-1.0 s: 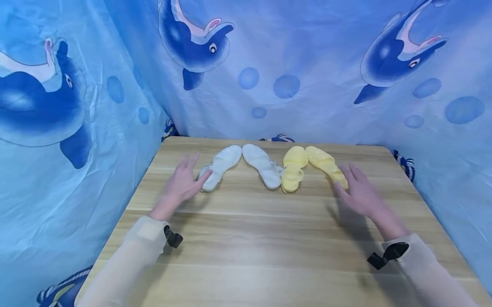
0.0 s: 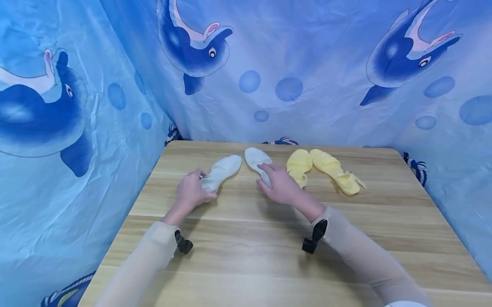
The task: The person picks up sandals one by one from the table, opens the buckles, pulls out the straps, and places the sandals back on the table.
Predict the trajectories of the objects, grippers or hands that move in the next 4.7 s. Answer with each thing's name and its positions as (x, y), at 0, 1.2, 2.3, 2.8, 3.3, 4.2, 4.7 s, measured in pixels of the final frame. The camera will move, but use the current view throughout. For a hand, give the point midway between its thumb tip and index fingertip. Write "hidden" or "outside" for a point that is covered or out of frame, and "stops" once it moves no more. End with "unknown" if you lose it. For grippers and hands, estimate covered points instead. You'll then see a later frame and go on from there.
white translucent sandal: (219, 174) (274, 216) (281, 228) stops
left hand: (206, 186) (250, 228) (258, 222) stops
right hand: (253, 173) (271, 194) (261, 227) (261, 229) (263, 232) (262, 228) (263, 227)

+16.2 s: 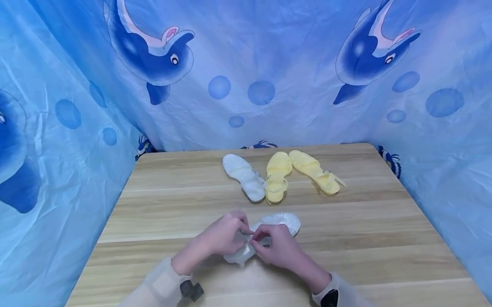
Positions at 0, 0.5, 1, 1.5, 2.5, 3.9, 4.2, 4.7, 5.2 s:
left hand: (245, 239) (245, 236) (244, 232) (242, 230) stops
right hand: (247, 244) (245, 243) (244, 238) (246, 240) (243, 231) (246, 229) (247, 232) (245, 230) (247, 235)

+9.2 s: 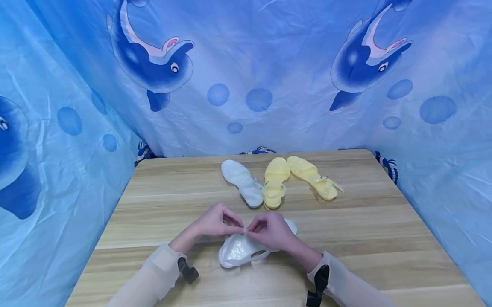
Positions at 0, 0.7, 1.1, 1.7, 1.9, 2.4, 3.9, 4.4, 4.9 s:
white translucent sandal: (257, 244) (256, 240) (242, 234) (181, 188) stops
white translucent sandal: (243, 182) (243, 182) (243, 182) (240, 182) (239, 182) (240, 220) (244, 229) stops
left hand: (239, 233) (250, 247) (225, 247) (173, 200) (174, 206) (226, 215) (252, 232) stops
right hand: (242, 235) (258, 220) (270, 198) (237, 188) (237, 194) (237, 226) (255, 230) stops

